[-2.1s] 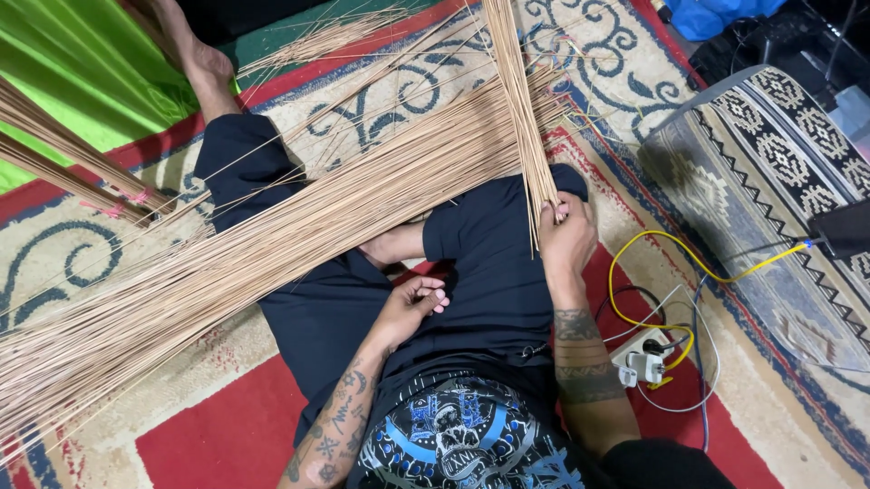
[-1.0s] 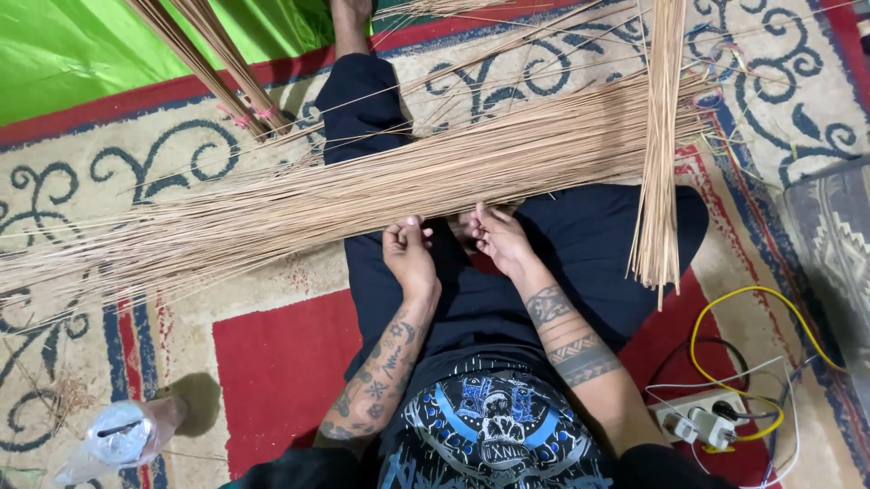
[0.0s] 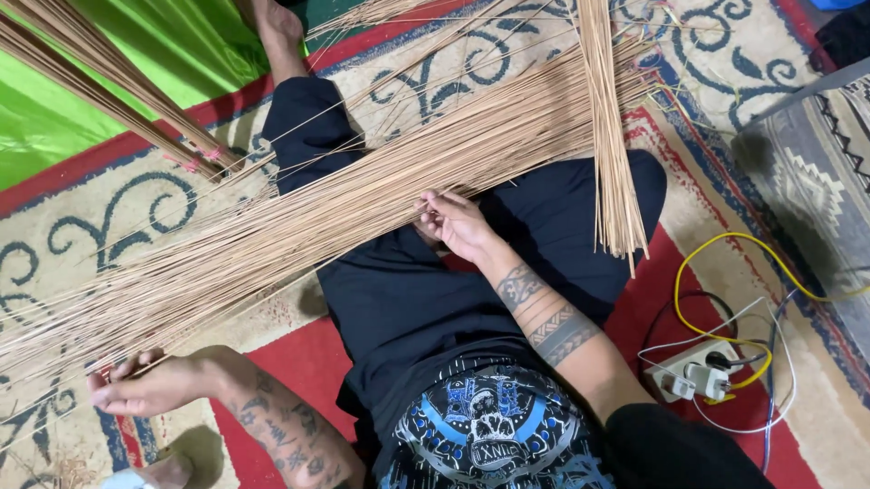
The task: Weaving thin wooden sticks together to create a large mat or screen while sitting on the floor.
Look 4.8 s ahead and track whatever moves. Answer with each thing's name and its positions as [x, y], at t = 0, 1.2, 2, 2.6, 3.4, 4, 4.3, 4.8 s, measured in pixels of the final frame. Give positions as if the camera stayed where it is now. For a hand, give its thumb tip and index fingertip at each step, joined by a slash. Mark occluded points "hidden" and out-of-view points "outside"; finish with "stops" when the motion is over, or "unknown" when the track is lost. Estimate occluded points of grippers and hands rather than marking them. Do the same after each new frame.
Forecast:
thin wooden stick: [211, 326] [526, 93] [538, 109] [516, 87] hidden hidden hidden hidden
left hand: [93, 401]/[85, 369] [454, 265]/[463, 246] [422, 251]/[421, 250] [469, 249]/[481, 263] [431, 203]/[433, 197] [435, 212]/[428, 203] [432, 211]/[427, 208] [412, 204]/[409, 204]
right hand: [432, 199]/[424, 194] [481, 170]/[457, 148] [456, 200]/[450, 193] [470, 235]/[466, 220] [614, 205]/[622, 196] [626, 198]/[634, 193] stops

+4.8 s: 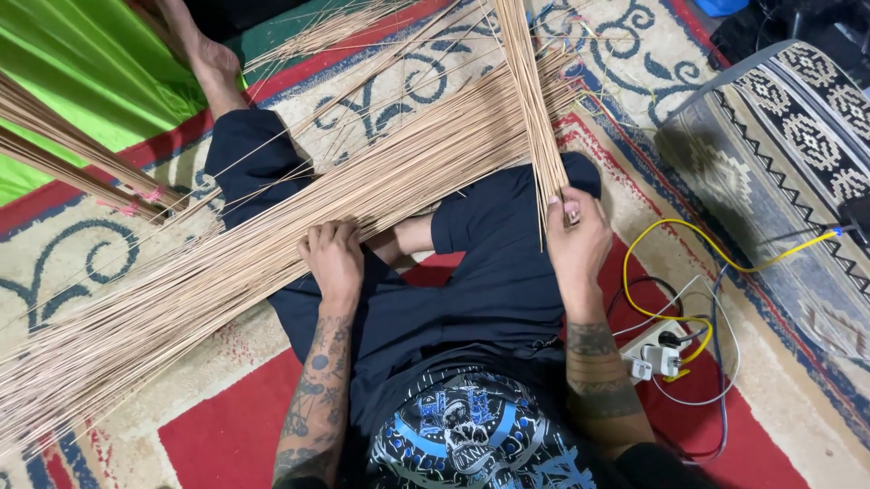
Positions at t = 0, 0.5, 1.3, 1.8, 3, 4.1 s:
thin wooden stick: hidden [179, 295] [198, 292] [433, 130] [416, 129] [321, 246]
left hand: [360, 229]/[358, 229] [176, 299]/[173, 292] [148, 294]/[153, 307] [284, 258]/[264, 242] [416, 295]/[409, 295] [196, 287]/[208, 288]
right hand: [553, 202]/[563, 192] [416, 230]/[415, 185] [418, 236]/[413, 236] [431, 212]/[416, 199] [405, 214]/[402, 204] [457, 187]/[450, 183]

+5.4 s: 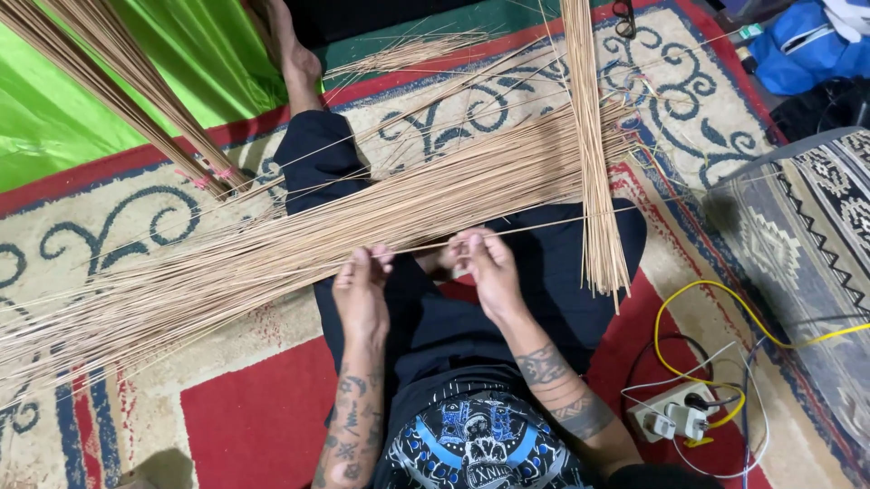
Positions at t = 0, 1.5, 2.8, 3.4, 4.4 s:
left hand: [357, 248]/[368, 248] [450, 293]/[451, 286] [445, 296]/[444, 290] [374, 250]/[377, 245] [322, 277]/[323, 275]
right hand: [475, 234]/[460, 232] [586, 225]/[593, 213] [597, 236]/[606, 232] [460, 288]/[455, 280] [451, 299]/[443, 284]

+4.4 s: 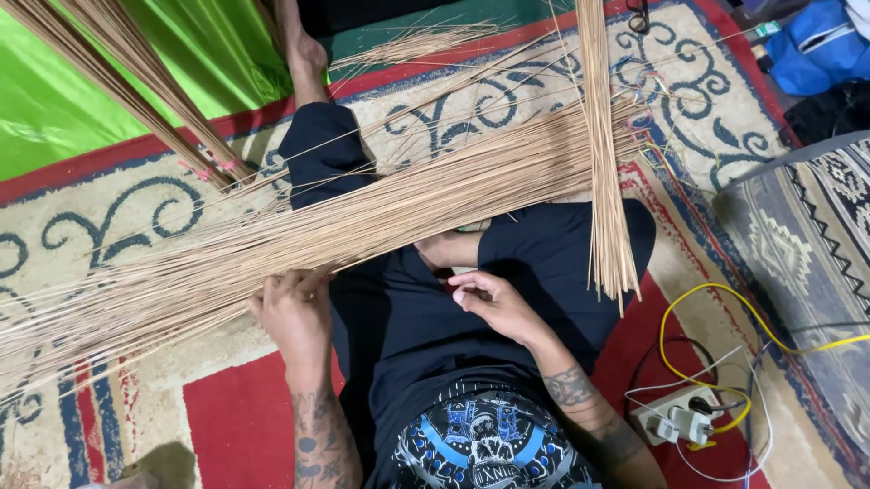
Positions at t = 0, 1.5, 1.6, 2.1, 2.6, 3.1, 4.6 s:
thin wooden stick: [265, 289] [463, 235] [473, 230] [424, 259] [342, 274] [263, 279] hidden
left hand: [330, 273]/[331, 270] [311, 277]/[309, 273] [254, 282]/[243, 282] [406, 278]/[407, 245] [235, 280]/[240, 283] [303, 262]/[310, 259] [390, 254]/[384, 246]
right hand: [458, 298]/[450, 284] [649, 218]/[632, 225] [666, 218]/[649, 222] [470, 258]/[452, 254] [548, 240]/[531, 235] [514, 256]/[559, 229] [617, 250]/[622, 240]

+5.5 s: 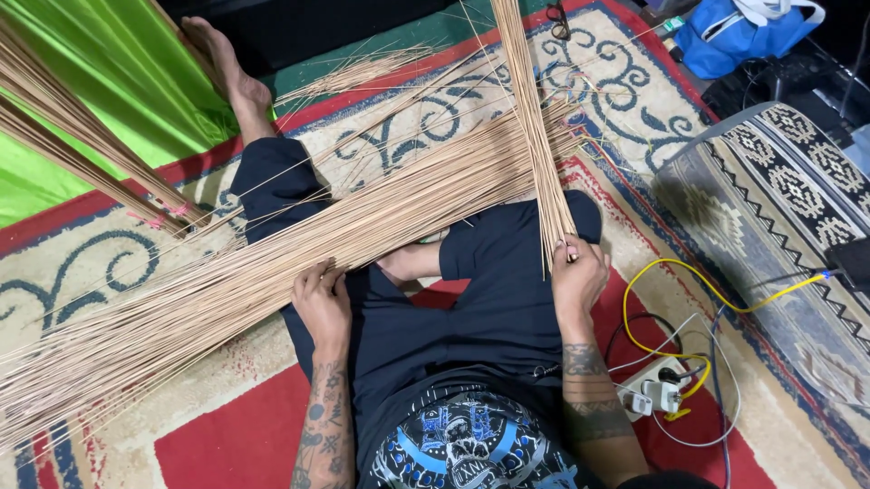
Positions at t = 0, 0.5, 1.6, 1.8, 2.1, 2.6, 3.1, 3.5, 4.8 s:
thin wooden stick: hidden hidden [424, 256] [423, 263] [437, 237] [365, 259] [285, 295] [267, 198] hidden
left hand: [346, 274]/[345, 272] [334, 278]/[332, 276] [370, 277]/[367, 278] [366, 283]/[366, 281] [302, 281]/[303, 269] [200, 308]/[210, 297] [221, 302]/[233, 296] [169, 216]/[166, 212] [185, 323]/[187, 329]
right hand: [558, 246]/[565, 238] [558, 241]/[569, 235] [466, 233]/[453, 236] [456, 245]/[439, 253] [487, 229]/[468, 236] [503, 227]/[486, 222] [500, 229]/[488, 228] [445, 131]/[433, 139] [384, 269]/[382, 266]

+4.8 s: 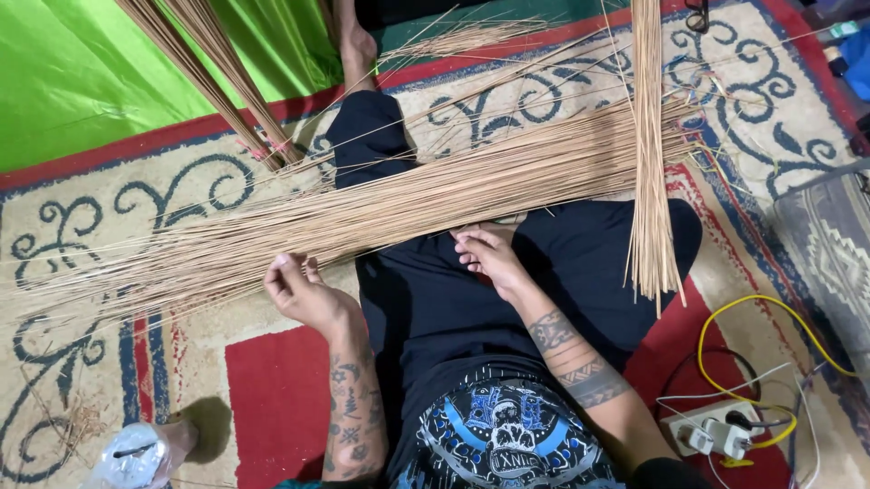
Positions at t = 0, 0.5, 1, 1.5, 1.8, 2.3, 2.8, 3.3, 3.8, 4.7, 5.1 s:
thin wooden stick: [265, 278] [397, 241] [495, 217] [490, 223] [516, 230] [503, 220] [468, 228] [389, 232] [316, 238] [687, 116] hidden
left hand: [280, 252]/[280, 258] [230, 272]/[217, 262] [339, 224]/[340, 219] [366, 222]/[366, 220] [432, 232]/[431, 230] [291, 246]/[296, 245] [293, 239]/[296, 236] [346, 230]/[354, 226] [365, 221]/[372, 218] [409, 240]/[398, 227] [413, 247]/[405, 236]
right hand: [461, 241]/[459, 238] [513, 186]/[482, 173] [609, 201]/[574, 205] [551, 216]/[528, 217] [526, 223]/[503, 225] [582, 210]/[560, 210] [618, 205]/[594, 202] [576, 217]/[561, 210] [564, 222]/[614, 212] [670, 237]/[679, 225] [667, 221]/[673, 210]

